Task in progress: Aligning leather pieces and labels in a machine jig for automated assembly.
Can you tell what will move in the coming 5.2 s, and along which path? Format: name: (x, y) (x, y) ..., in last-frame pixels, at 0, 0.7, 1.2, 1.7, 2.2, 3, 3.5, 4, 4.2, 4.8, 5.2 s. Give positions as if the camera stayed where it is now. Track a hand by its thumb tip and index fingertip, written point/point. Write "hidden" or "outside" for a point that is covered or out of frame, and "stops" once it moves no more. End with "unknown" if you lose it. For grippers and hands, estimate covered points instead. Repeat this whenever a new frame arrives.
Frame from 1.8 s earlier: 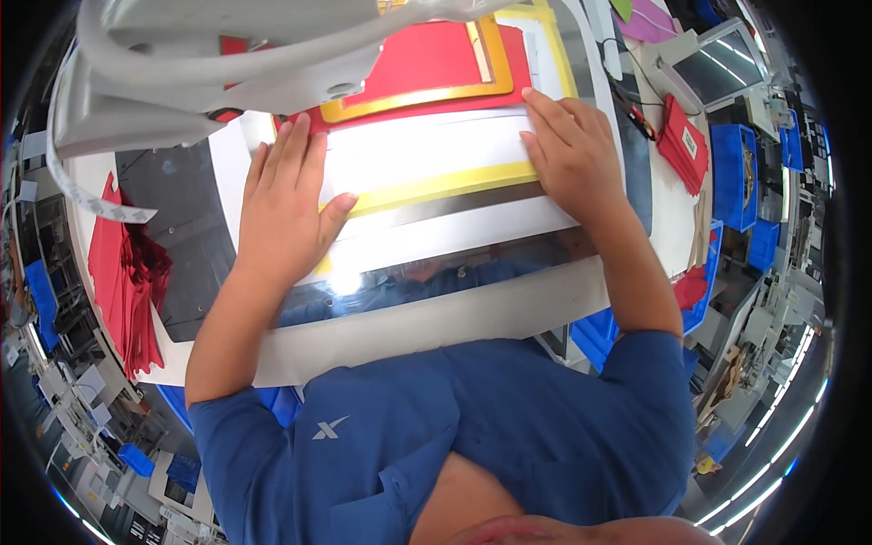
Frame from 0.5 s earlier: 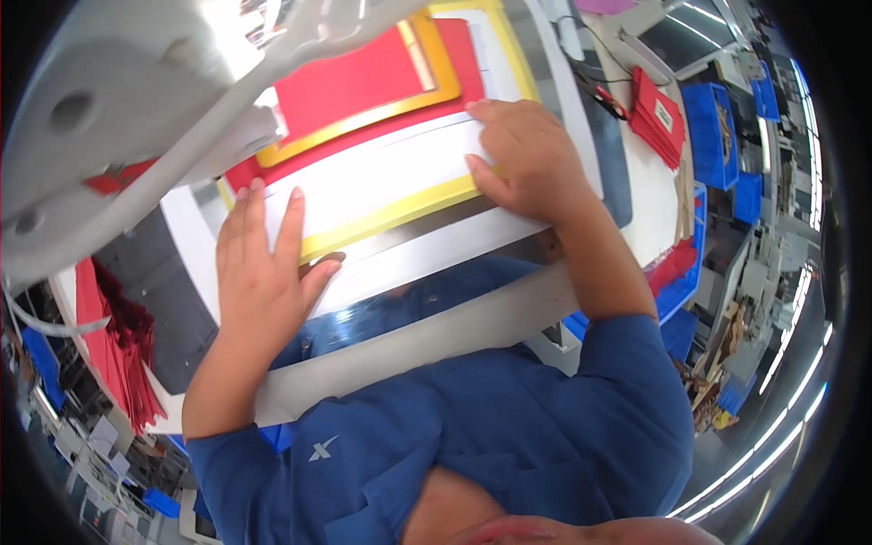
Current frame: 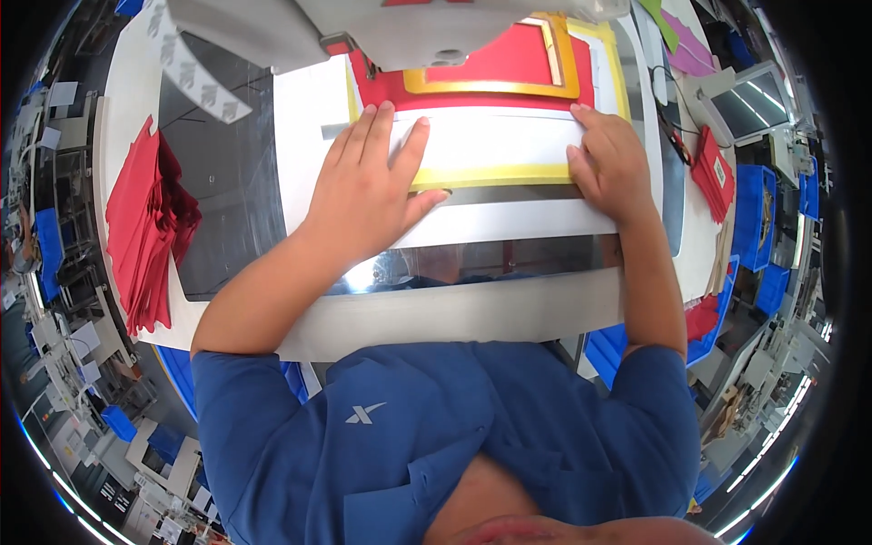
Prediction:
large red leather panel: (477, 65) (500, 58) (497, 57) (492, 58) (492, 61) (497, 63) (490, 63) (512, 63) (480, 86) stops
small red leather piece with white label: (717, 172) (717, 172) (717, 172) (717, 172) (717, 172) (717, 172) (717, 172) (717, 172) (717, 172) (724, 172) (500, 62)
left hand: (432, 193)/(425, 121) (420, 185)/(413, 116) (424, 187)/(414, 116) (420, 191)/(408, 116) (421, 196)/(408, 121) (409, 189)/(399, 118) (405, 175)/(373, 112) (438, 159)/(432, 88) (422, 147)/(412, 85) (445, 148)/(430, 91) (434, 153)/(424, 106)
right hand: (577, 148)/(587, 142) (571, 147)/(581, 142) (584, 127)/(588, 116) outside/(574, 2) (569, 49)/(582, 55) (577, 112)/(608, 97) (578, 106)/(612, 102) (610, 121)/(624, 122) (668, 139)/(672, 141) (729, 173)/(731, 161) (510, 52)/(502, 44)

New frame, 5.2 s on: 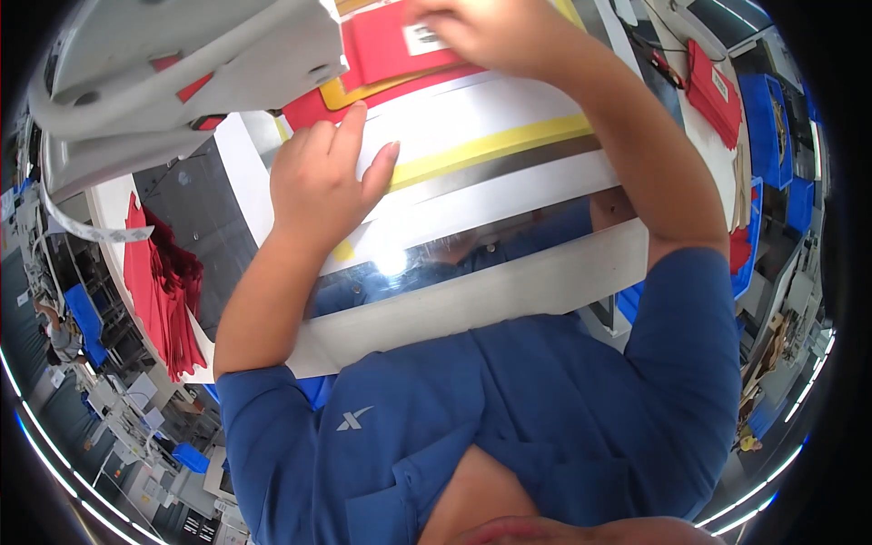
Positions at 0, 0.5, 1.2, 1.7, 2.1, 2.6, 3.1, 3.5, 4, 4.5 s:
small red leather piece with white label: (411, 41) (395, 42) (378, 59) (381, 61) (393, 51) (391, 43) (396, 55) stops
left hand: (389, 151)/(362, 109) (379, 154)/(346, 93) (376, 153)/(339, 91) (381, 155)/(345, 90) (382, 153)/(345, 87) (450, 179)/(419, 93) (473, 166)/(449, 81) (473, 160)/(449, 78) (483, 166)/(452, 77) (484, 169)/(447, 71)
right hand: (430, 22)/(418, 17) (396, 46)/(392, 37) (365, 60)/(349, 59) (370, 47)/(354, 43) (369, 37)/(363, 23) (366, 7)/(341, 5) (387, 33)/(388, 26) (396, 15)/(375, 10) (380, 23)/(353, 13) (387, 24)/(372, 20)

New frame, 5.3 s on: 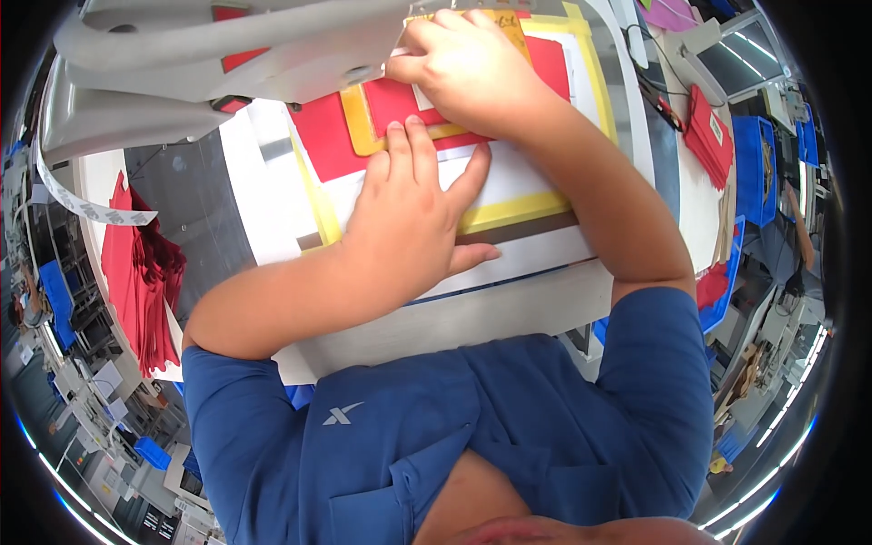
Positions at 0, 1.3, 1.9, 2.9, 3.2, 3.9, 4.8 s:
small red leather piece with white label: (420, 98) (437, 106) (435, 112) (438, 109) (432, 111) (378, 124) (357, 131)
left hand: (481, 241)/(480, 145) (449, 193)/(425, 111) (450, 195)/(425, 113) (457, 190)/(432, 110) (449, 190)/(425, 110) (393, 204)/(361, 125) (387, 182)/(379, 91)
right hand: (416, 87)/(379, 68) (514, 102)/(501, 73) (502, 120)/(492, 80) (502, 114)/(494, 72) (501, 115)/(490, 75) (447, 129)/(436, 96) (414, 155)/(405, 138)

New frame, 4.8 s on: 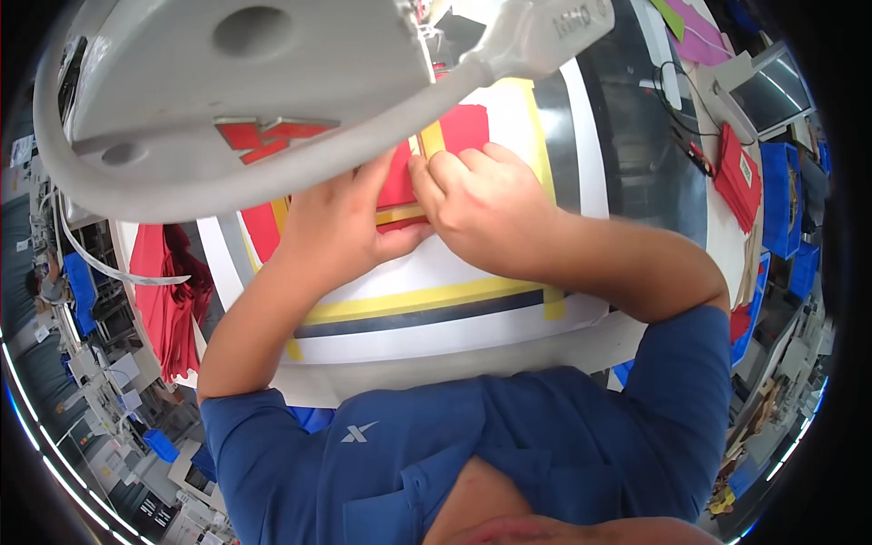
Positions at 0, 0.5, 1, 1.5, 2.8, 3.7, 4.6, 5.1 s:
large red leather panel: (388, 177) (388, 177) (388, 177) (388, 177) (388, 177) (388, 177) (388, 177) (393, 116)
small red leather piece with white label: (388, 174) (394, 169) (397, 166) (372, 155) (370, 175) (359, 111) (353, 139) (353, 139)
left hand: (416, 226)/(411, 135) (391, 185)/(399, 131) (392, 185)/(400, 132) (408, 233)/(415, 194) (378, 192)/(388, 151) (345, 133)/(357, 101) (305, 139)/(295, 130) (256, 131)/(252, 113)
right hand: (444, 201)/(436, 184) (470, 175)/(458, 172) (488, 218)/(477, 213) (473, 170)/(459, 164) (462, 225)/(445, 216) (441, 178)/(431, 169) (458, 214)/(427, 171) (494, 232)/(480, 198)

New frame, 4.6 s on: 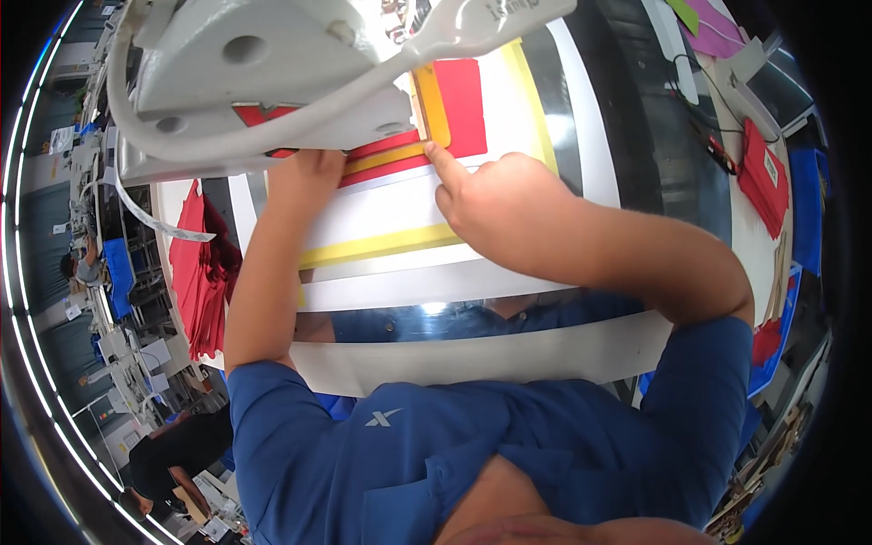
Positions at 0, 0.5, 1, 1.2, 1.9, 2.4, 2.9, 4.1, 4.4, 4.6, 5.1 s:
large red leather panel: (381, 139) (413, 117) (475, 103) (385, 131) (248, 221) (194, 382) (285, 418) hidden hidden hidden hidden
small red leather piece with white label: (381, 140) (381, 140) (458, 96) (398, 113) (272, 197) (275, 345) (285, 411) hidden hidden hidden hidden
thin white strip: hidden hidden hidden hidden hidden hidden hidden (686, 77) (667, 88) (432, 226) (452, 166)
left hand: (336, 139)/(328, 132) (292, 132)/(288, 116) (348, 127)/(342, 110) (285, 173)/(277, 149) (270, 219)/(272, 209) (182, 370)/(173, 351) (262, 415)/(262, 410) (505, 246)/(522, 209) (514, 268)/(531, 224) (518, 294)/(541, 244) (517, 277)/(524, 210)
right hand: (474, 209)/(444, 167) (511, 228)/(498, 196) (535, 271)/(533, 223) (536, 267)/(533, 219) (554, 242)/(543, 205) (564, 224)/(566, 192) (556, 221)/(558, 204) (693, 89)/(700, 95) (665, 117)/(680, 120) (514, 224)/(519, 212) (555, 162)/(566, 159)

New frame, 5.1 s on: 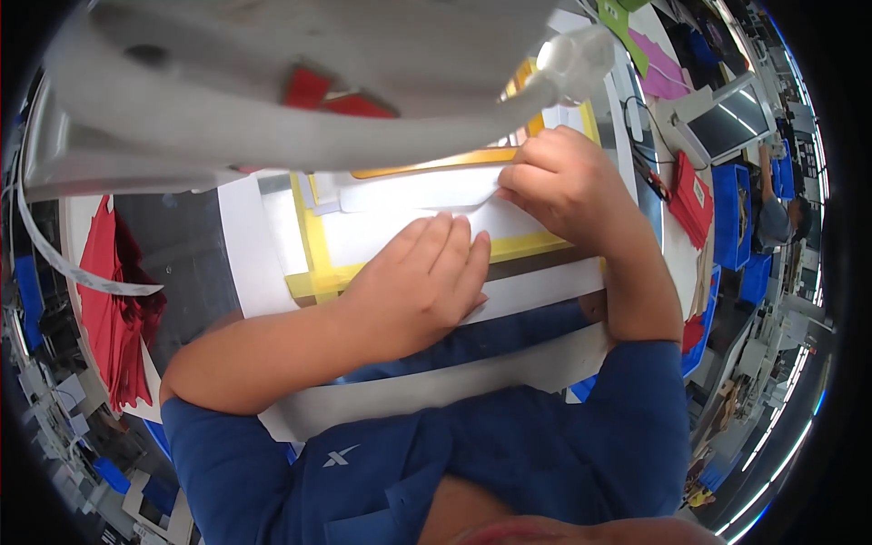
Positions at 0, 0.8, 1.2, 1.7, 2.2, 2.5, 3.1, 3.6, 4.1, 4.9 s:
thin white strip: (420, 193) (449, 129) (449, 129) (460, 132) hidden hidden hidden hidden hidden hidden
large red leather panel: (106, 300) (106, 300) (106, 300) (106, 300) (106, 300) (106, 300) (106, 300) (95, 275) (82, 279) (209, 218)
left hand: (471, 303)/(483, 239) (461, 301)/(470, 208) (471, 292)/(477, 201) (480, 290)/(494, 192) (483, 284)/(487, 194) (485, 282)/(474, 206) (242, 251)/(237, 229) (112, 279)/(106, 255) (70, 281)/(62, 269) (318, 286)/(276, 221)
right hand: (516, 193)/(529, 191) (513, 238)/(520, 231) (504, 233)/(521, 224) (515, 176)/(519, 168) (511, 174)/(511, 164) (468, 180)/(478, 170) (478, 245)/(494, 238) (464, 251)/(473, 240) (460, 259)/(474, 248) (331, 283)/(342, 223)

